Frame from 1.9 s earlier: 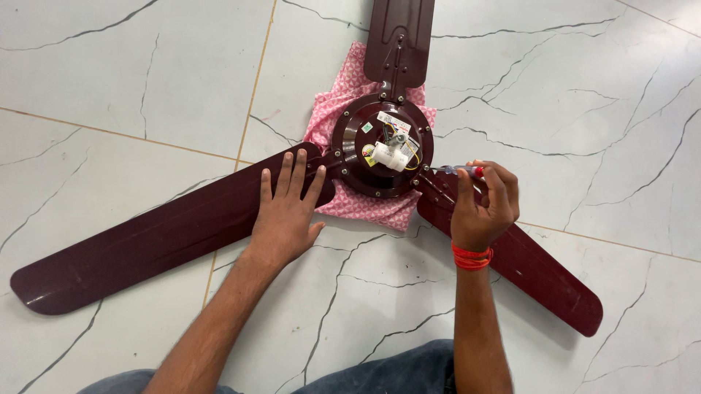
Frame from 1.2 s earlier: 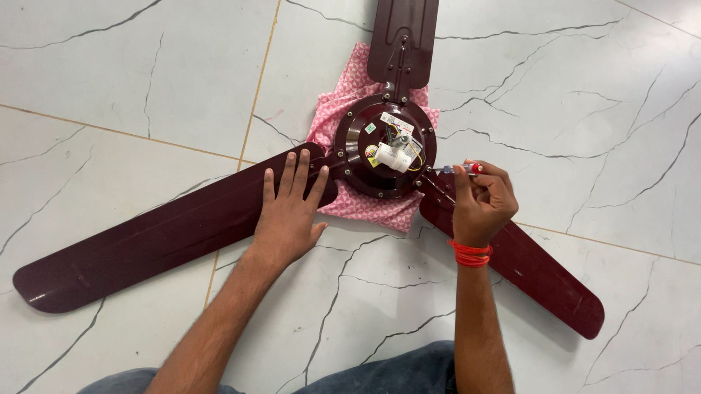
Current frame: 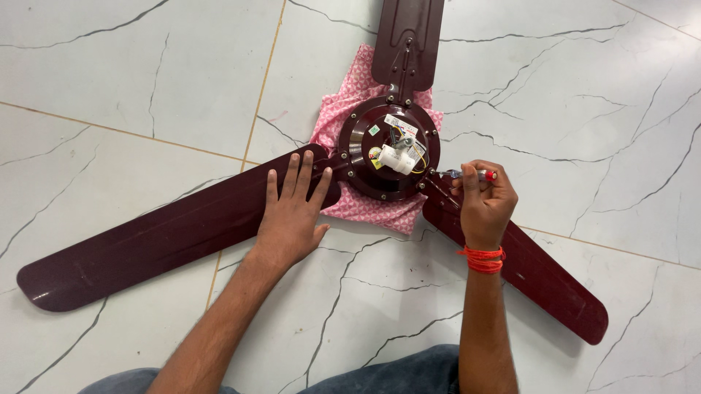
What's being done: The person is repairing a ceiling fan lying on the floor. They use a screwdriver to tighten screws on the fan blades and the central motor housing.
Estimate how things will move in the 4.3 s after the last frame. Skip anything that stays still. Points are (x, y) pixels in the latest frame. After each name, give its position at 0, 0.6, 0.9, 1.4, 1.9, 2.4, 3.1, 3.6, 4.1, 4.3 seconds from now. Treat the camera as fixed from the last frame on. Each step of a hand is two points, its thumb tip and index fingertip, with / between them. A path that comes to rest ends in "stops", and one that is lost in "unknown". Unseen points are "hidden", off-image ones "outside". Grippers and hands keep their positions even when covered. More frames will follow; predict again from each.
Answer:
clear screwdriver with red cap: (464, 174) (460, 176) (455, 174) (466, 173) (471, 175) (454, 178) (462, 177) (439, 175) (384, 189) (376, 192)
left hand: (328, 228)/(328, 170) (328, 229)/(328, 171) (328, 229)/(329, 170) (329, 229)/(329, 171) (328, 229)/(329, 171) (328, 229)/(329, 171) (318, 213)/(307, 155) (313, 225)/(301, 161) (311, 228)/(296, 163) (313, 237)/(304, 172)
right hand: (467, 166)/(465, 166) (454, 166)/(466, 181) (446, 169)/(458, 163) (466, 172)/(480, 164) (466, 165)/(482, 165) (443, 172)/(458, 168) (462, 173)/(470, 172) (448, 185)/(449, 184) (376, 193)/(384, 185) (370, 193)/(379, 187)

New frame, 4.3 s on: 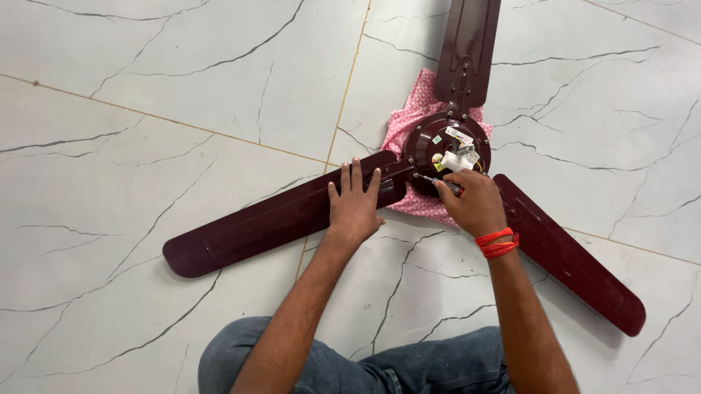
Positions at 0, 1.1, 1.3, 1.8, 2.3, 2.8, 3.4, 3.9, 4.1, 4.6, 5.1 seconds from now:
left hand: (382, 223)/(376, 169) (388, 222)/(382, 174) (387, 221)/(382, 174) (357, 211)/(369, 158) stops
right hand: (435, 183)/(442, 180) (436, 174)/(449, 183) (437, 180)/(449, 182) (433, 180)/(450, 178) (436, 180)/(451, 182) (451, 184)/(455, 184) (439, 175)/(448, 179) (435, 179)/(441, 184) (437, 178)/(442, 181) (440, 182)/(449, 182) (440, 182)/(452, 179)

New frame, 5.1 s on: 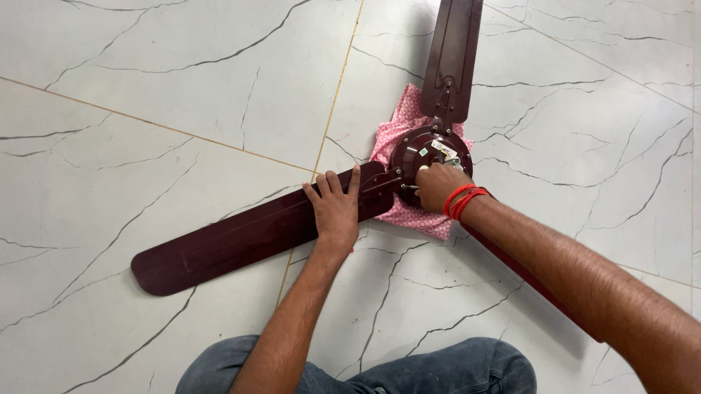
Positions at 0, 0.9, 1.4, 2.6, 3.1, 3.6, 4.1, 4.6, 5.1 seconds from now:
clear screwdriver with red cap: (416, 187) (412, 184) hidden (417, 186) (416, 187) (412, 184) (417, 168) stops
right hand: (421, 193)/(431, 190) (429, 190)/(434, 190) (424, 191)/(428, 190) (433, 192)/(427, 183) (414, 187)/(428, 199) (426, 188)/(434, 189) (423, 172)/(428, 177) (420, 176)/(417, 175) (413, 169)/(412, 159)

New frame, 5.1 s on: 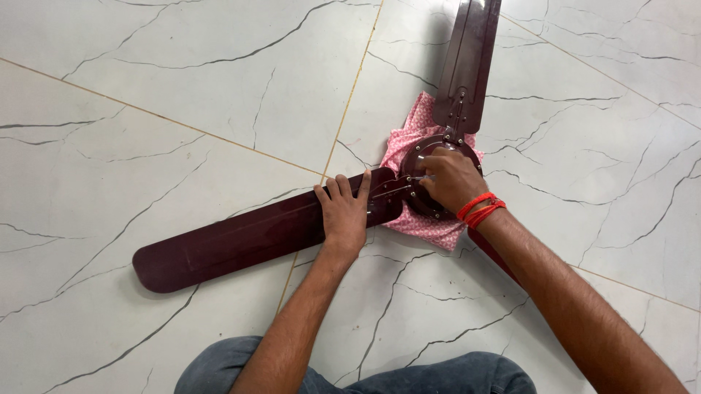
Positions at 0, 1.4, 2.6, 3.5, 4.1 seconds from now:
clear screwdriver with red cap: (423, 178) (444, 199) stops
right hand: (423, 181)/(423, 171) (441, 197)/(449, 193) (443, 196)/(453, 187) (436, 195)/(447, 191) (433, 193)/(446, 195)

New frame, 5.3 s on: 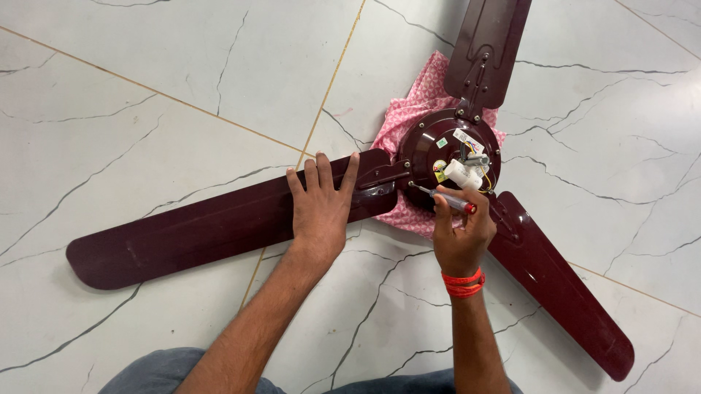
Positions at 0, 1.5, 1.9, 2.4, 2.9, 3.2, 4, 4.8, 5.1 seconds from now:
clear screwdriver with red cap: (445, 198) (424, 184) (419, 185) (421, 180) (432, 179) (433, 184) (427, 180) (432, 200) (435, 202)
right hand: (437, 195)/(456, 188) (474, 171)/(448, 184) (498, 174)/(459, 202) (486, 160)/(473, 188) (434, 169)/(443, 172) (435, 181)/(465, 196) (435, 186)/(462, 184) (433, 192)/(443, 184) (425, 195)/(447, 192)

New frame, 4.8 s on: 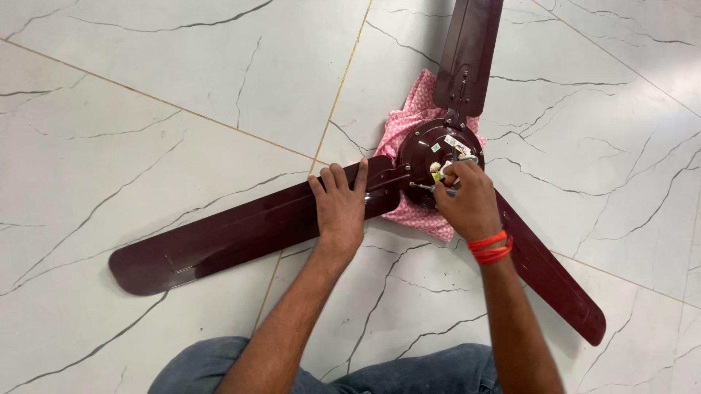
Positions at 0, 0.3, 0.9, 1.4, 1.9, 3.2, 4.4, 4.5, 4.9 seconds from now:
left hand: (346, 226)/(361, 160) (341, 221)/(357, 155) (337, 219)/(357, 155) (337, 219)/(357, 154) (336, 218)/(357, 154) (333, 214)/(355, 155) stops
right hand: (436, 181)/(445, 174) (431, 183)/(450, 180) (440, 179)/(455, 174) (436, 181)/(443, 173) (430, 181)/(450, 172) (443, 192)/(452, 182) (433, 197)/(447, 190) (433, 194)/(449, 191) (439, 194)/(442, 188)

